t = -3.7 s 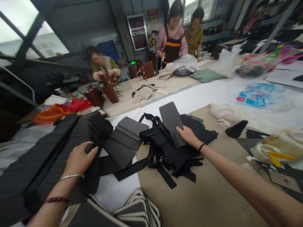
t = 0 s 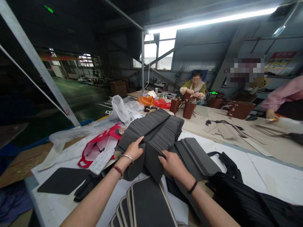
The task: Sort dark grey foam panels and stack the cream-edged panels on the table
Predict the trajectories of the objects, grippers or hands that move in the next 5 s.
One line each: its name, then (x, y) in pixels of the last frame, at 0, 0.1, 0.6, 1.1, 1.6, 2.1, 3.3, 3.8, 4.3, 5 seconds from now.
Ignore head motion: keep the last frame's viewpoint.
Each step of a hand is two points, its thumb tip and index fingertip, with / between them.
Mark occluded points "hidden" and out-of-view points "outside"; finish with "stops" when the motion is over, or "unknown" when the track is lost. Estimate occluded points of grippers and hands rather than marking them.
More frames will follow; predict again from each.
small bunch of dark grey foam panels: (154, 161) (156, 162) (154, 164) (157, 172) (246, 200) outside (164, 201) outside hidden hidden
left hand: (140, 150)/(143, 137) (140, 149)/(141, 136) (146, 150)/(144, 136) (144, 146)/(141, 136) (159, 150)/(151, 139) outside (163, 185)/(165, 180) outside unknown
right hand: (160, 157)/(161, 159) (162, 156)/(162, 158) (158, 157)/(157, 160) (161, 169)/(163, 178) outside outside (240, 202)/(235, 192) outside unknown

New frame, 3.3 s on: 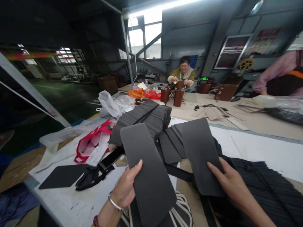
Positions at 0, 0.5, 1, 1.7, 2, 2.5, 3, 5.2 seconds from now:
small bunch of dark grey foam panels: (148, 173) (183, 187) (204, 219) outside outside outside outside (171, 152)
left hand: (144, 161)/(148, 158) (174, 183)/(187, 181) outside unknown
right hand: (207, 164)/(206, 159) outside/(200, 214) unknown

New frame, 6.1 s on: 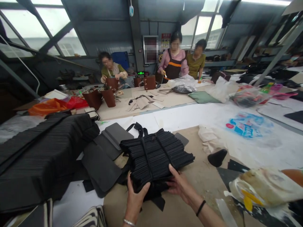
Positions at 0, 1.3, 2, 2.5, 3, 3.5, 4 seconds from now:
strapped bundle of black and cream panels: (156, 158) (157, 134) (163, 123) (164, 119) (163, 120) stops
right hand: (172, 165)/(168, 169) (167, 138)/(177, 133) (173, 120)/(175, 114) (163, 132)/(163, 128) (158, 133)/(159, 127) (156, 133)/(158, 128) (158, 133)/(160, 129)

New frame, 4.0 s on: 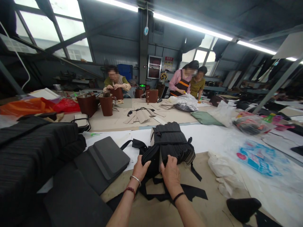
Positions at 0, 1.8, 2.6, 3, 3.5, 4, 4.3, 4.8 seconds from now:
strapped bundle of black and cream panels: (170, 144) (179, 149) stops
stack of cream-faced panels: (151, 156) outside outside outside outside outside (178, 213) (169, 188)
left hand: (148, 161)/(145, 158) outside/(196, 222) outside outside outside outside (149, 209)/(143, 206) (147, 188)/(142, 189)

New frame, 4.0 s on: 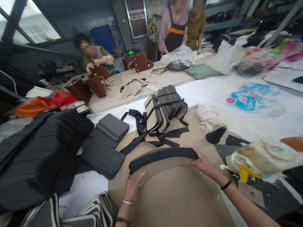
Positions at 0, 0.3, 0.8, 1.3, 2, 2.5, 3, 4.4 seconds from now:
stack of cream-faced panels: (163, 160) (161, 145) (158, 135) (158, 145) (167, 162) (171, 169) (145, 189) hidden
left hand: (144, 171)/(140, 168) (144, 148)/(141, 148) (143, 139)/(141, 140) (141, 149)/(135, 144) (143, 166)/(137, 162) (144, 175)/(139, 176) outside outside
right hand: (186, 157)/(186, 149) (175, 135)/(176, 133) (170, 124)/(172, 123) (176, 135)/(179, 133) (188, 156)/(191, 154) unknown

